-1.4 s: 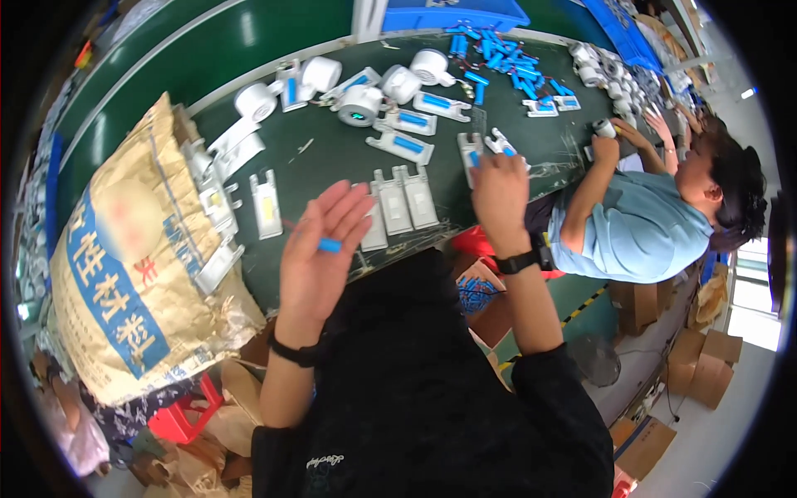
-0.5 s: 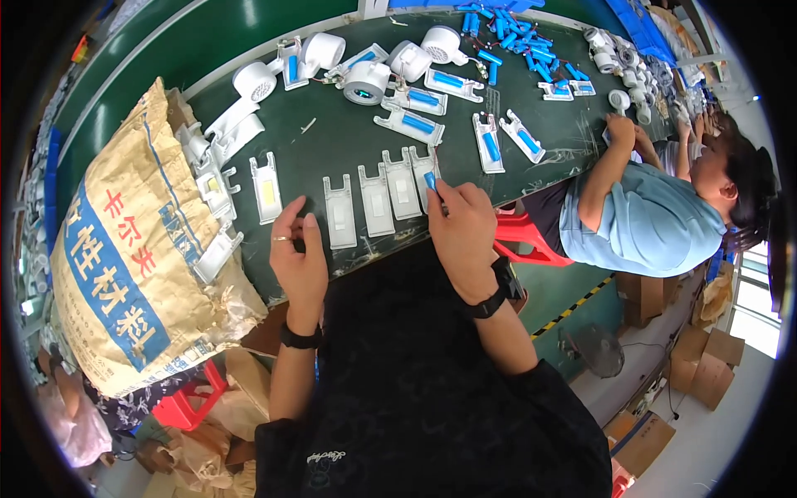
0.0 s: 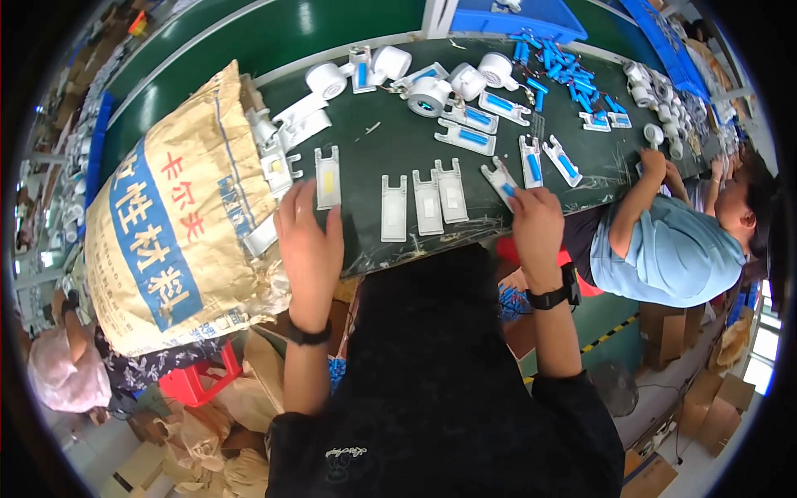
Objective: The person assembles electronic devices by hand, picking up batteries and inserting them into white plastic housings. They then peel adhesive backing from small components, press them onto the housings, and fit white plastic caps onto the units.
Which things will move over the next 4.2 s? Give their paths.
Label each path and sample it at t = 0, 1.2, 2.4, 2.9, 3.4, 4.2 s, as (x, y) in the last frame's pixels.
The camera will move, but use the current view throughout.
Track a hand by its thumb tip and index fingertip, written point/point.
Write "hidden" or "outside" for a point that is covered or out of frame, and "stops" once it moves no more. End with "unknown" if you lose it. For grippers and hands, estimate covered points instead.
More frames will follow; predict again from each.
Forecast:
blue battery with wire: hidden (519, 129) (457, 196) (468, 195) (449, 193) (456, 183)
blue battery with wire: hidden (527, 161) (358, 235) (364, 229) (376, 221) (387, 217)
left hand: (336, 207)/(317, 181) (485, 158)/(477, 122) (375, 235)/(374, 208) (371, 218)/(371, 206) (376, 216)/(376, 200) (386, 211)/(381, 199)
right hand: (514, 200)/(518, 192) (525, 141)/(520, 120) (459, 187)/(452, 172) (472, 200)/(473, 185) (447, 200)/(454, 191) (453, 191)/(460, 180)

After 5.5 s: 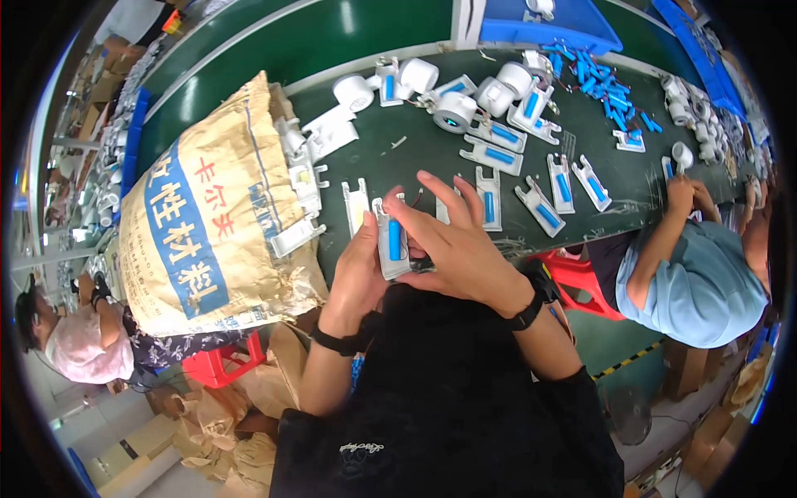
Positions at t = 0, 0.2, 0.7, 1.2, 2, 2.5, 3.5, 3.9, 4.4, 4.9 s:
blue battery with wire: (395, 240) (395, 234) (407, 218) (414, 202) (407, 204) (632, 177) (645, 194) hidden hidden hidden
blue battery with wire: hidden hidden hidden hidden hidden hidden hidden hidden (618, 85) (507, 174)
white plastic housing: (392, 239) (391, 232) (401, 231) (395, 212) (406, 200) (628, 165) (645, 190) hidden hidden hidden
left hand: (364, 208)/(397, 195) (355, 215)/(381, 183) (379, 226)/(399, 197) (361, 206)/(377, 182) (377, 201)/(398, 175) (395, 188)/(392, 165) (468, 252)/(443, 171) (463, 244)/(431, 170) (453, 234)/(432, 170) (468, 142)/(509, 151)
right hand: (413, 274)/(395, 206) (414, 254)/(417, 209) (400, 234)/(407, 211) (412, 213)/(418, 196) (409, 219)/(412, 204) (633, 181)/(637, 177) (588, 85)/(589, 79) (584, 101)/(579, 91) (625, 88)/(621, 79) (526, 178)/(516, 159)

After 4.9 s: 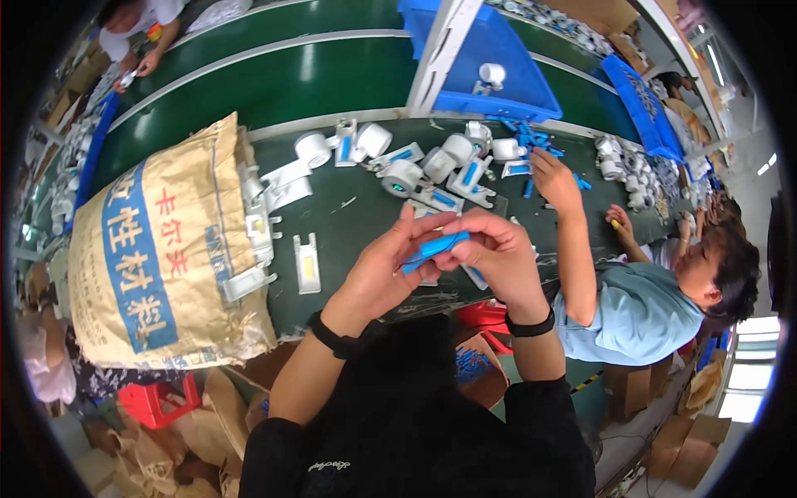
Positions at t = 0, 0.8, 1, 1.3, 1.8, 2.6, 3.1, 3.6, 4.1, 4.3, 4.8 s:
blue battery with wire: (446, 242) (388, 290) (406, 279) (401, 263) (396, 264) (536, 224) stops
blue battery with wire: (416, 261) (357, 299) (339, 293) hidden hidden hidden (383, 269) (398, 253) (398, 249) (401, 262) (402, 292)
white plastic housing: (394, 269) (394, 269) (394, 269) (391, 267) (395, 260) (532, 222) stops
white housing with adhesive pad: (308, 264) (308, 264) (308, 264) (308, 264) (308, 264) (308, 264) (308, 264) (360, 251) (378, 250) (374, 248) (371, 259)
yellow adhesive backing strip: (308, 266) (308, 266) (308, 266) (308, 266) (308, 266) (308, 266) (308, 266) (359, 259) (376, 254) (373, 254) (369, 263)
left hand: (412, 211)/(447, 219) (387, 293)/(391, 275) (370, 286)/(364, 252) (388, 294)/(375, 235) (388, 294)/(381, 237) (309, 278)/(292, 245) (311, 267)/(283, 245) (352, 236)/(357, 224) (354, 238)/(365, 216) (353, 239)/(364, 218) (353, 243)/(367, 229)
right hand: (461, 244)/(453, 227) (397, 301)/(399, 284) (413, 292)/(418, 273) (402, 275)/(408, 261) (399, 277)/(406, 269) (501, 234)/(505, 222) (377, 280)/(371, 267) (404, 254)/(397, 241) (403, 261)/(401, 245) (407, 267)/(402, 252) (384, 284)/(383, 273)

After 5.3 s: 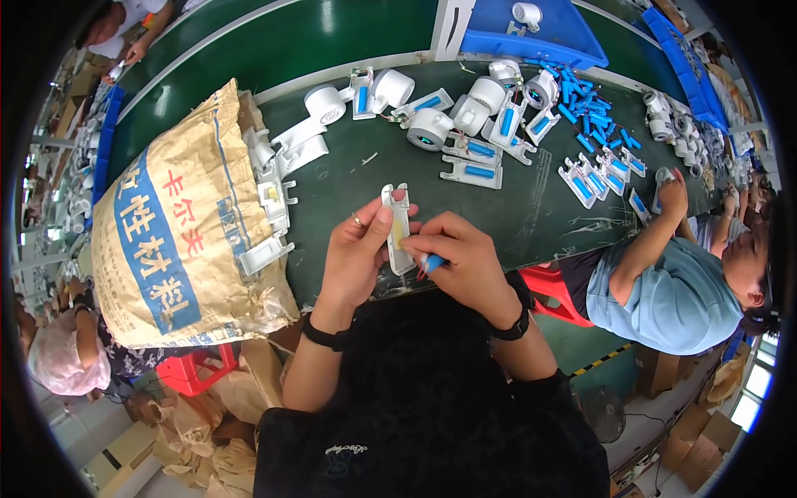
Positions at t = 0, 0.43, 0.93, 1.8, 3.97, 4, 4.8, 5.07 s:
blue battery with wire: (432, 263) (416, 274) (502, 236) (457, 224) (596, 230) (590, 229) hidden hidden
white housing with adhesive pad: (398, 230) (397, 228) (388, 233) (332, 218) (589, 224) (583, 223) hidden hidden
yellow adhesive backing strip: (397, 232) (398, 232) (460, 212) (446, 199) hidden hidden hidden hidden
left hand: (384, 208)/(401, 193) (389, 210)/(399, 191) (380, 216)/(392, 200) (314, 210)/(326, 185) (378, 252)/(380, 234) (378, 253)/(381, 236) (330, 107)/(305, 86) (336, 106)/(317, 79)
right hand: (417, 257)/(406, 240) (416, 261)/(403, 248) (474, 221)/(476, 212) (455, 236)/(448, 216) (598, 239)/(602, 234) (593, 238)/(597, 232) (435, 121)/(437, 91) (392, 103)/(393, 73)

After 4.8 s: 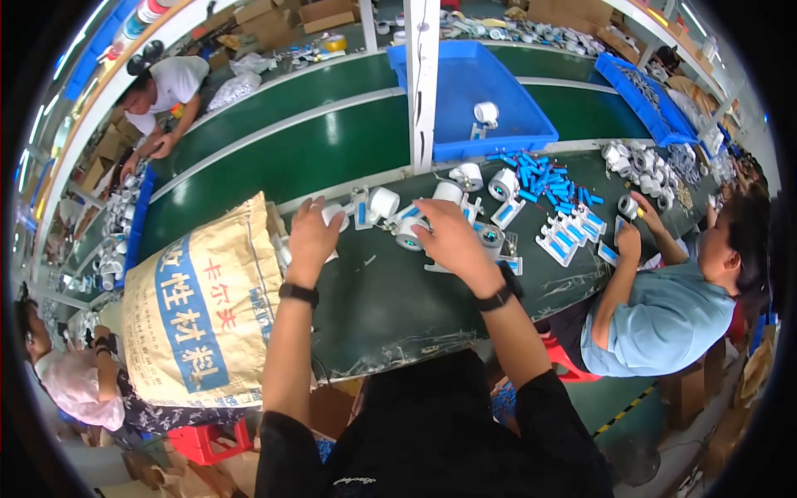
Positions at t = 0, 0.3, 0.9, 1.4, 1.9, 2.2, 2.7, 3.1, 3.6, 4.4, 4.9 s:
white round-headed device with battery housing: (334, 217) (339, 215) hidden hidden (314, 216) (314, 216) (314, 216) (314, 216) (328, 213) stops
grey and white round-headed device with battery housing: (411, 233) (411, 233) (411, 233) (417, 235) (363, 294) (368, 299) (364, 298) (357, 288) stops
left hand: (343, 218)/(324, 200) (348, 216)/(332, 192) (349, 211)/(346, 201) (346, 209)/(344, 200) (356, 241)/(354, 222) (379, 321)/(382, 277) (368, 317)/(376, 295) (337, 245)/(330, 221) (343, 213)/(336, 207) stops
right hand: (421, 226)/(421, 202) (391, 212)/(391, 187) (410, 221)/(411, 219) (420, 244)/(416, 225) (386, 311)/(377, 282) (413, 306)/(408, 281) (398, 312)/(390, 297) (397, 290)/(397, 278) stops

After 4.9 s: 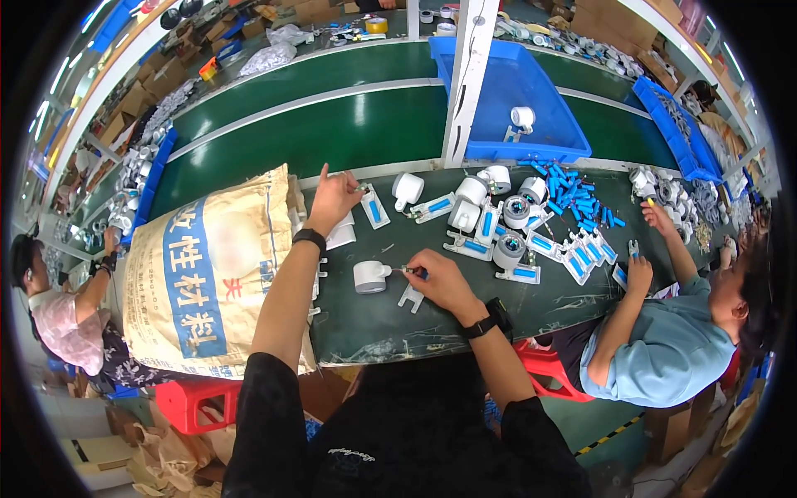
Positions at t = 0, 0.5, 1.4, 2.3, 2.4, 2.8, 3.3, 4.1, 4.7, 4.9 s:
white round-headed device with battery housing: (346, 193) (347, 194) (312, 140) (341, 122) stops
grey and white round-headed device with battery housing: (370, 276) (356, 221) (337, 137) (383, 115) stops
grey and white round-headed device with battery housing: (509, 250) (509, 250) (509, 250) (503, 260) (496, 265) stops
left hand: (361, 194)/(352, 190) (361, 195)/(352, 192) (313, 132)/(308, 131) (512, 221)/(520, 203) (518, 217)/(528, 201) (534, 201)/(548, 189) (536, 200)/(542, 192) stops

